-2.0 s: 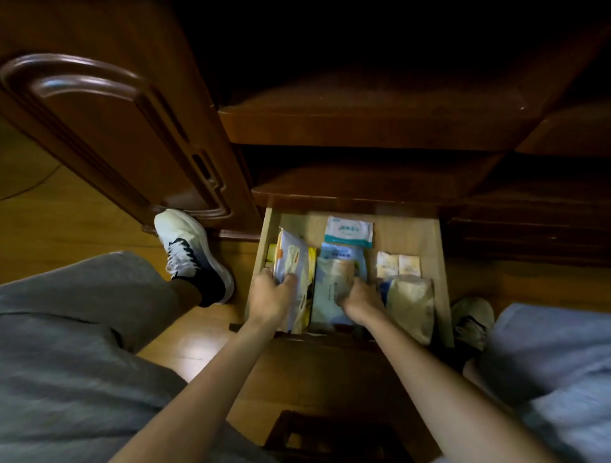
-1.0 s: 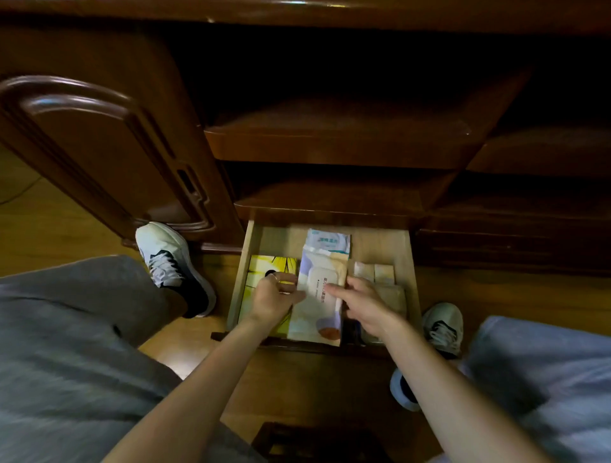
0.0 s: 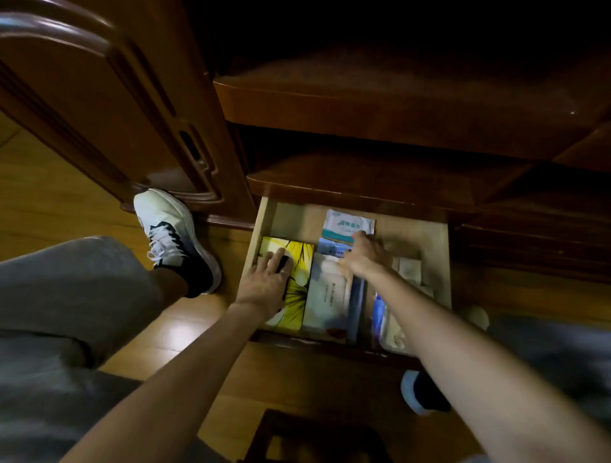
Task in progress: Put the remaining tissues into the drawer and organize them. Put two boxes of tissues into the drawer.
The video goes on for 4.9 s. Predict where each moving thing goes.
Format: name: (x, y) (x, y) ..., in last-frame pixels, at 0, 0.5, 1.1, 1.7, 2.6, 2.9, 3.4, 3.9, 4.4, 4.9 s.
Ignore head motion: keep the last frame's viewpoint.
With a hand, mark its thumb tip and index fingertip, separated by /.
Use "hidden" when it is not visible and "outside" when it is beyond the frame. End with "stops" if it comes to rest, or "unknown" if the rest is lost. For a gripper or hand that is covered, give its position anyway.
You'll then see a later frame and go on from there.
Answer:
teal and white wipes pack: (347, 227) (341, 224) (332, 278) (325, 303) hidden hidden hidden hidden hidden hidden
left hand: (282, 300)/(288, 259) (286, 286)/(300, 246) (300, 296)/(299, 253) (300, 306)/(296, 255) outside outside outside outside unknown
right hand: (349, 251)/(356, 238) (349, 223)/(354, 220) (338, 274)/(342, 270) (328, 292)/(350, 278) outside outside outside outside outside outside

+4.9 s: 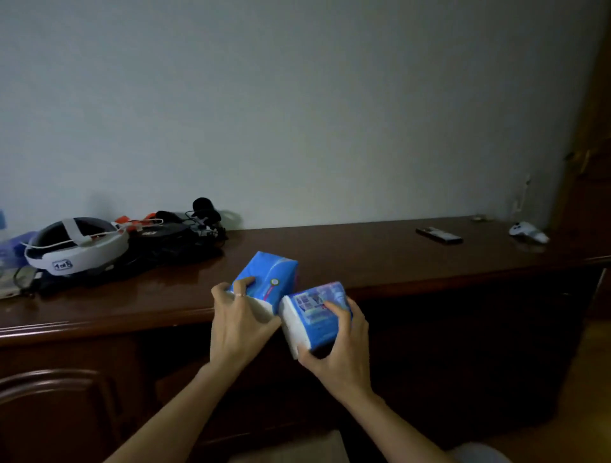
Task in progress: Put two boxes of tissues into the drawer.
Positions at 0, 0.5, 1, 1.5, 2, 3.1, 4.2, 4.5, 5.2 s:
blue tissue pack: (264, 284) (256, 400) (222, 456) outside outside outside outside stops
blue tissue pack: (315, 318) (303, 429) outside outside outside outside stops
left hand: (280, 315)/(255, 281) (275, 447)/(251, 411) outside/(212, 454) outside outside outside outside outside outside
right hand: (299, 348)/(326, 304) (327, 403)/(299, 417) outside (249, 460)/outside outside outside outside/(279, 455) outside/(281, 461) outside

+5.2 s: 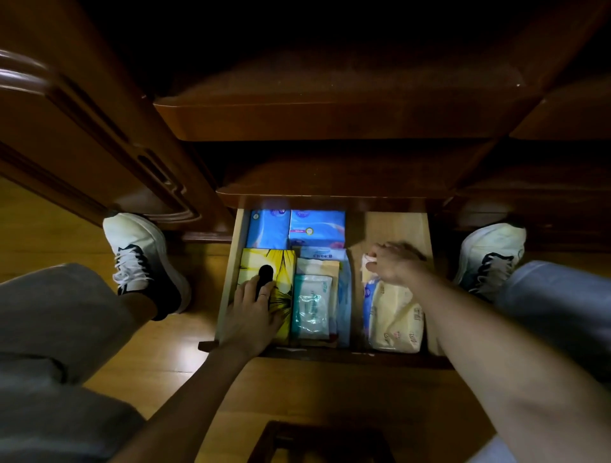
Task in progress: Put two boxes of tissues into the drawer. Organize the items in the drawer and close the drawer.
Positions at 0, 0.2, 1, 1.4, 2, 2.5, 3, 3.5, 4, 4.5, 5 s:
teal and white wipes pack: (312, 306) (312, 306) (310, 310) (307, 335) (307, 335) (307, 335) (307, 335) (307, 335) (307, 335) hidden hidden
wooden drawer: (329, 288) (329, 288) (329, 288) (329, 288) (329, 288) (328, 286) (329, 264) (330, 247) (330, 245) (331, 222) (331, 226)
left hand: (281, 311)/(271, 279) (282, 311)/(271, 278) (280, 317)/(270, 280) (292, 332)/(293, 301) (327, 363)/(315, 326) (260, 334)/(273, 318) (267, 312)/(281, 291) (273, 278)/(284, 259) (254, 259)/(253, 261) (266, 230)/(251, 216) (285, 241)/(250, 211)
right hand: (366, 262)/(370, 252) (366, 268)/(370, 255) (318, 306)/(331, 294) (325, 311)/(330, 302) (350, 352)/(360, 339) (388, 347)/(377, 330) (378, 319)/(367, 298) (377, 282)/(372, 266) (407, 269)/(429, 277) (385, 240)/(421, 222) (369, 243)/(406, 217)

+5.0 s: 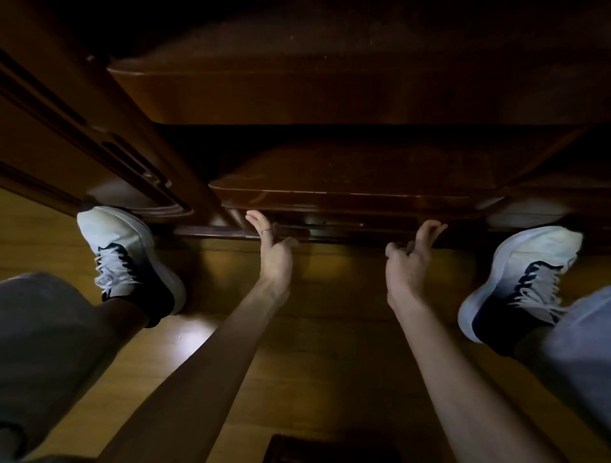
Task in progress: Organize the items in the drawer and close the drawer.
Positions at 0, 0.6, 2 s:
left hand: (291, 243)/(250, 207) (281, 233)/(249, 208) (257, 218)/(258, 209)
right hand: (391, 246)/(437, 217) (399, 205)/(355, 220) (408, 214)/(412, 202)

